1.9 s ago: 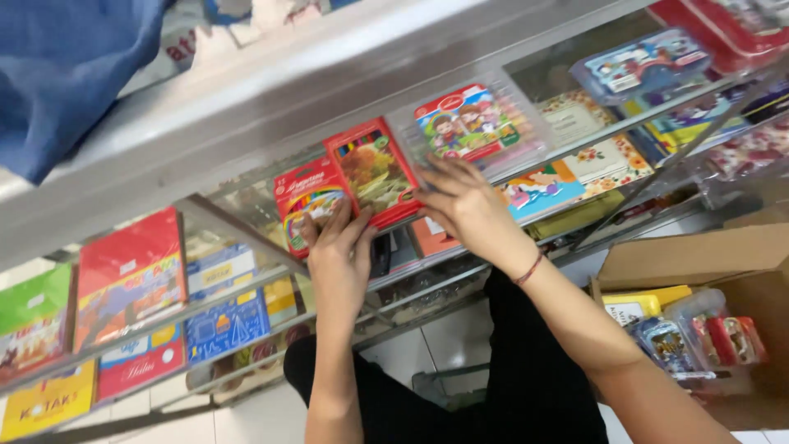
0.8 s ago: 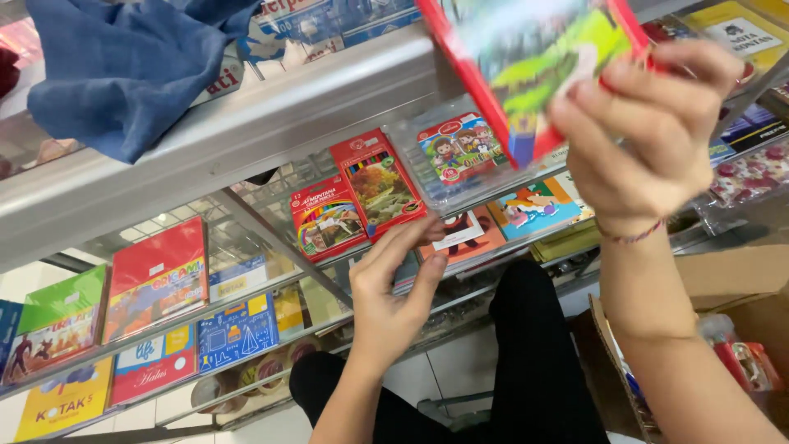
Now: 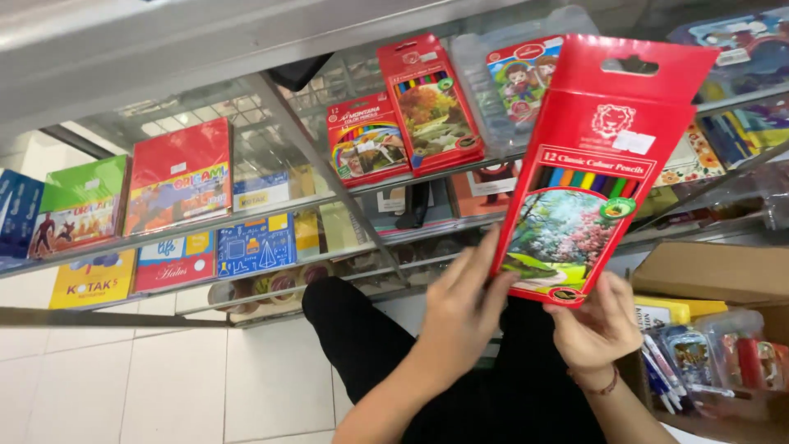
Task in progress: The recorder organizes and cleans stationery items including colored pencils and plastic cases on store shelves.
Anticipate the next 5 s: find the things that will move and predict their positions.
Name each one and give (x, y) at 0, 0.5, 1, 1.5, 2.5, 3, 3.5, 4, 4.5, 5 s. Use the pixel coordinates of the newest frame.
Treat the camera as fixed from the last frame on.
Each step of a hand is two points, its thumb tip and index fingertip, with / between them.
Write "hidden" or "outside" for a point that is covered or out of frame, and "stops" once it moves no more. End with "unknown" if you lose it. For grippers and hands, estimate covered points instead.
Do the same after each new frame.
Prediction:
tall red Classic Colour Pencils box with blossom picture: (594, 173) (434, 120) (416, 98) (419, 102) (424, 98) (430, 96) (436, 102) (555, 88) (617, 107) (617, 107)
stack of small red Montana color pencil boxes: (762, 365) (762, 365) (762, 365) (762, 365) (762, 365) (762, 365) (762, 365) (762, 365) (762, 365) (744, 395)
left hand: (517, 281)/(497, 222) (445, 210)/(406, 157) (422, 159)/(393, 131) (414, 161)/(400, 130) (409, 128)/(398, 111) (396, 52)/(390, 45) unknown
right hand: (546, 300)/(597, 271) (487, 199)/(499, 153) (461, 152)/(461, 126) (462, 157)/(466, 132) (469, 152)/(464, 126) (467, 154)/(452, 133) (455, 164)/(449, 140) (464, 162)/(456, 138) (667, 303)/(678, 295) (733, 390)/(733, 411)

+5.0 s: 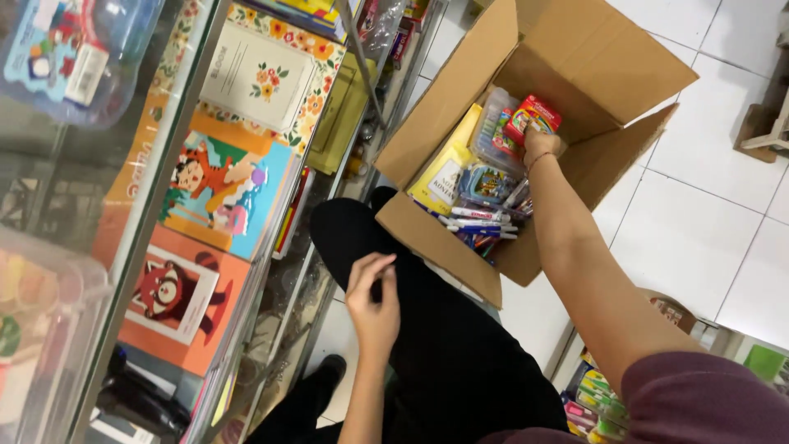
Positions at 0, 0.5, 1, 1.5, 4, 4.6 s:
small red Montana color pencil box: hidden hidden (424, 190) (298, 338) outside (252, 391)
stack of small red Montana color pencil boxes: (534, 120) (516, 108) (424, 179) (299, 291) outside outside
left hand: (386, 267)/(389, 256) (399, 252)/(402, 241) (412, 267)/(364, 219) (311, 364)/(289, 341) unknown
right hand: (527, 121)/(541, 131) (516, 102)/(516, 103) (432, 217)/(435, 178) (336, 316)/(310, 261) outside (278, 384)/(231, 397)

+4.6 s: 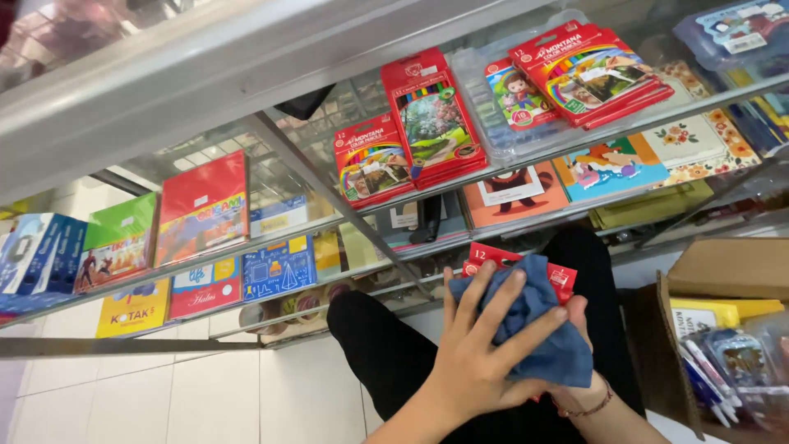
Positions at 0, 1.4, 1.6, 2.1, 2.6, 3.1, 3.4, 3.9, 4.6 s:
blue cloth: (530, 323) (536, 280) (555, 316) (556, 282) (496, 315) (545, 322) (522, 307) (515, 289) (532, 276)
small red Montana color pencil box: (542, 281) (589, 301) (582, 294) (595, 335) (602, 276) (555, 272) (549, 287) (538, 310) (521, 316)
left hand: (557, 380)/(561, 315) (541, 335)/(566, 299) (553, 371)/(566, 358) (560, 344)/(585, 308) (492, 338)/(477, 294) (527, 359)/(555, 337) (532, 360)/(532, 305) (530, 335)/(540, 303) (552, 323)/(566, 287)
right hand: (590, 294)/(505, 271) (623, 310)/(547, 273) (666, 296)/(552, 232) (656, 342)/(582, 280) (712, 281)/(602, 229) (609, 269)/(541, 234) (616, 302)/(541, 262) (583, 300)/(527, 277) (603, 311)/(548, 278)

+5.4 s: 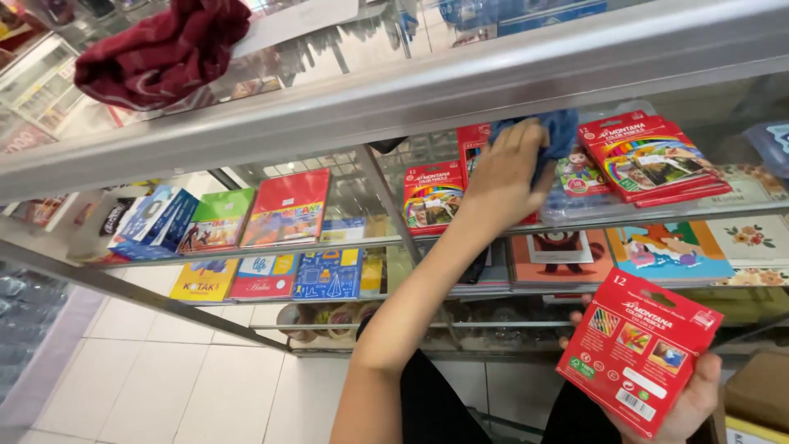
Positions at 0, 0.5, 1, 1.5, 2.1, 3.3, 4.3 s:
blue cloth: (542, 138) (517, 211) stops
maroon striped cloth: (163, 55) (163, 55) (349, 213) (508, 348) (505, 385) (559, 433) (297, 205)
small red Montana color pencil box: (639, 352) (624, 336) (572, 335) (561, 336) (546, 339) (549, 356) (558, 394)
left hand: (551, 170)/(542, 142) (351, 146)/(328, 103) unknown
right hand: (733, 359)/(638, 286) (696, 340)/(630, 299) (628, 328)/(573, 283) (587, 373)/(529, 333) (606, 351)/(534, 307) (619, 364)/(529, 315) (576, 367)/(514, 343)

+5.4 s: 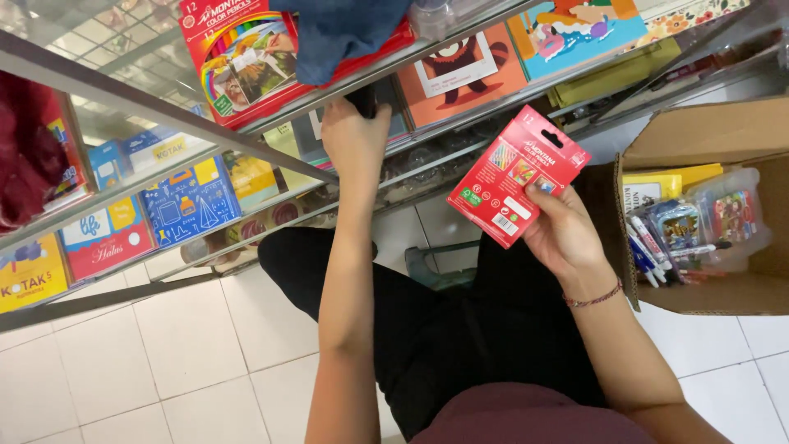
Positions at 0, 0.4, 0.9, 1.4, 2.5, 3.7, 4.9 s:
black barcode scanner: (362, 101) (462, 228) (524, 303) (501, 290) (356, 120) stops
small red Montana color pencil box: (519, 175) (563, 155) (556, 145) (558, 143) (544, 204) (223, 21) (248, 43)
left hand: (383, 106)/(349, 96) (446, 293)/(436, 237) (495, 377)/(502, 306) (479, 359)/(477, 289) (437, 138)/(414, 133) (215, 60)/(205, 54) (231, 72)/(220, 81)
right hand: (530, 185)/(521, 164) (579, 154)/(571, 130) (574, 150)/(570, 123) (593, 144)/(571, 119) (555, 183)/(533, 155) (277, 62)/outside unknown

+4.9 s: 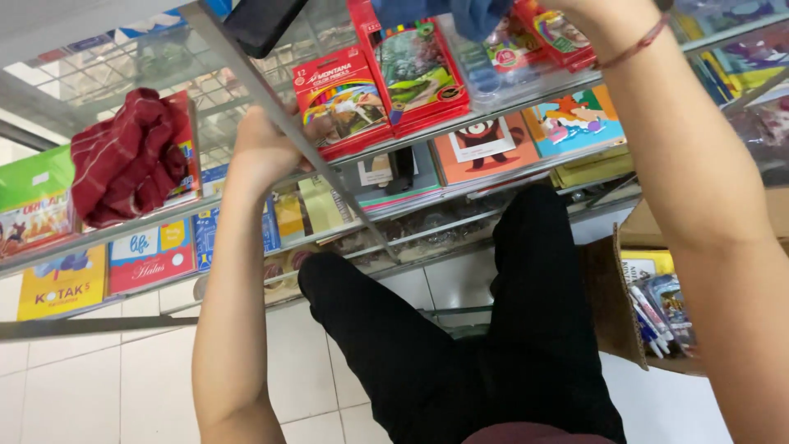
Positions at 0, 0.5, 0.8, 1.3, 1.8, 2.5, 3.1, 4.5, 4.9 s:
stack of small red Montana color pencil boxes: (557, 31) (557, 31) (557, 31) (563, 18) outside (567, 2) (556, 1) (358, 88) (360, 90)
left hand: (329, 124)/(315, 129) (416, 152)/(403, 130) (559, 71)/(536, 30) (581, 67)/(553, 21) (551, 17)/outside (511, 48)/outside (504, 42)/(499, 8) (309, 121)/(309, 105) (317, 133)/(323, 124)

